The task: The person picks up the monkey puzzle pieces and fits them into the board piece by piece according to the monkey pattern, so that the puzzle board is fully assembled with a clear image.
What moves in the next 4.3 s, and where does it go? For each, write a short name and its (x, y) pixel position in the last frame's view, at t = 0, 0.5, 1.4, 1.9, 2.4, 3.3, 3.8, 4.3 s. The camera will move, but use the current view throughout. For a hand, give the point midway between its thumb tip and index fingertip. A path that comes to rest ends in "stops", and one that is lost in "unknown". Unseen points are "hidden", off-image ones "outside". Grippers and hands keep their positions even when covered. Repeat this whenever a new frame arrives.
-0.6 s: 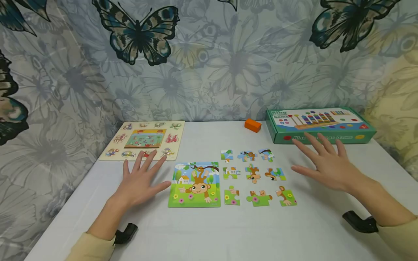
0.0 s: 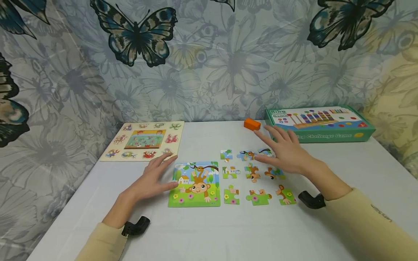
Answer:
sky and cloud corner puzzle piece: (226, 154) (226, 154) (226, 154) (225, 155) (224, 154) (214, 156) (194, 169) (184, 171)
left hand: (183, 170) (183, 178) (181, 182) stops
right hand: (262, 144) (235, 144) (230, 155) (230, 156) (230, 155) (221, 151) (200, 164) (192, 171)

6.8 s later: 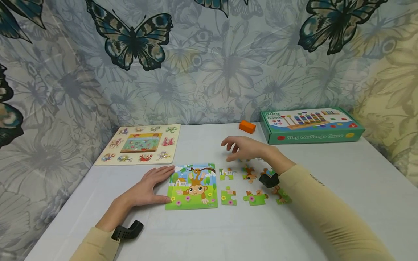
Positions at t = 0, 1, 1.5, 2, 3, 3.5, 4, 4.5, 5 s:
monkey tail puzzle piece: hidden (242, 157) (241, 156) (235, 156) (194, 171) stops
right hand: (230, 153) (249, 156) (250, 155) (244, 152) (202, 166) (199, 168) (199, 174) stops

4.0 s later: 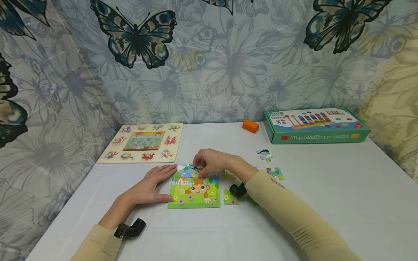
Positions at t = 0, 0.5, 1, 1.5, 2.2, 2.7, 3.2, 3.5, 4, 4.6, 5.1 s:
right hand: (201, 173) (200, 174) (199, 174) (198, 173) (208, 164) (229, 157) (248, 153) (255, 154) (265, 155) (269, 156) (269, 155)

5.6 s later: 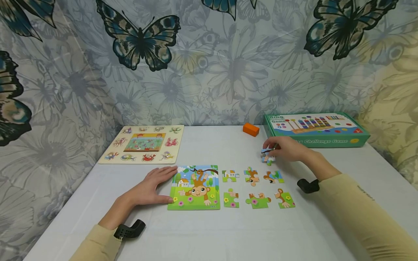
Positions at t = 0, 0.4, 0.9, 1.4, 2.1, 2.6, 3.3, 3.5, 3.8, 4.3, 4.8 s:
tree branch corner puzzle piece: (268, 155) (259, 156) (235, 160) (214, 168) (209, 171) stops
right hand: (272, 152) (264, 151) (240, 156) (218, 166) (213, 172) (213, 175) (216, 170) (221, 167) (228, 167) (232, 172) (235, 177)

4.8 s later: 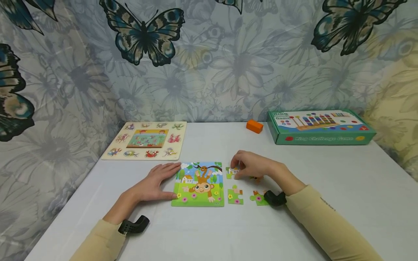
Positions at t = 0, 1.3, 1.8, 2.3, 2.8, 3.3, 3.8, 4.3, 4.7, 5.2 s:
house and fence puzzle piece: (233, 173) (233, 173) (233, 173) (229, 173) (218, 175) (201, 175) (188, 179) (185, 182) stops
right hand: (239, 174) (241, 174) (241, 170) (238, 169) (227, 169) (208, 170) (197, 175) (194, 179) (194, 183) (193, 186)

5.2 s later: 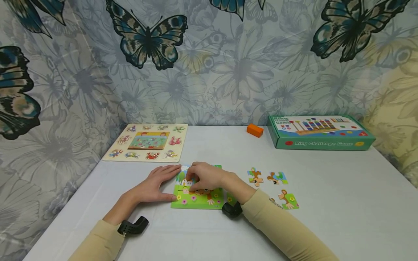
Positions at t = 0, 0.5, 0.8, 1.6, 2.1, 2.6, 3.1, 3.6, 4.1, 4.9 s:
right hand: (193, 187) (190, 187) (190, 187) (193, 181) (208, 173) (231, 170) (251, 174) (258, 173) stops

